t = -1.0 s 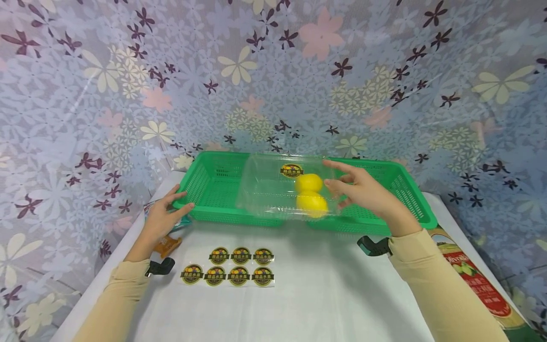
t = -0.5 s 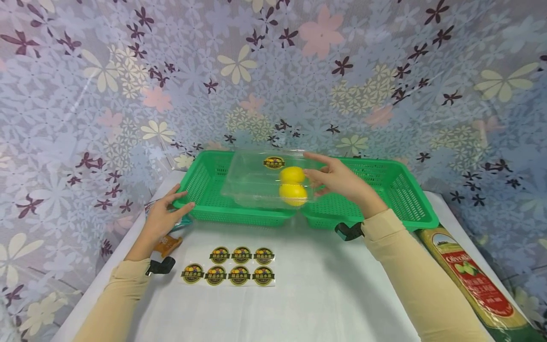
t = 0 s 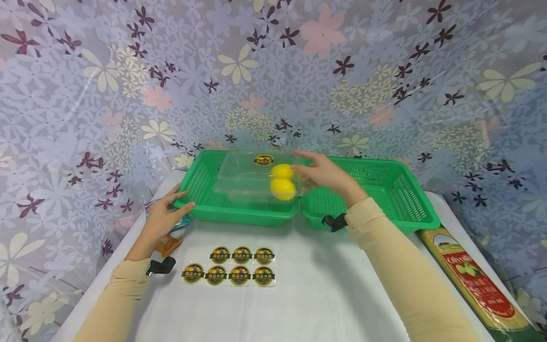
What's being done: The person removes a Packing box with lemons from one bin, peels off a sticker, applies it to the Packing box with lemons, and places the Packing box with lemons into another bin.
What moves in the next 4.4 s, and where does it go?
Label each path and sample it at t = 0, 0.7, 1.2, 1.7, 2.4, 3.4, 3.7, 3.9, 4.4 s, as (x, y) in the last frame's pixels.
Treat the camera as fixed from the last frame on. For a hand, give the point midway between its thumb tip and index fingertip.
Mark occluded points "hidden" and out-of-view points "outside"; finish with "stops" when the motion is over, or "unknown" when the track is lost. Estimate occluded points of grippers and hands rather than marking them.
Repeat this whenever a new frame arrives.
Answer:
clear plastic box with lemons: (261, 176) (248, 175) (247, 181) (248, 185) stops
right hand: (297, 159) (284, 161) (279, 166) (278, 169) (279, 168) (276, 172) (280, 171) (284, 172) (290, 174)

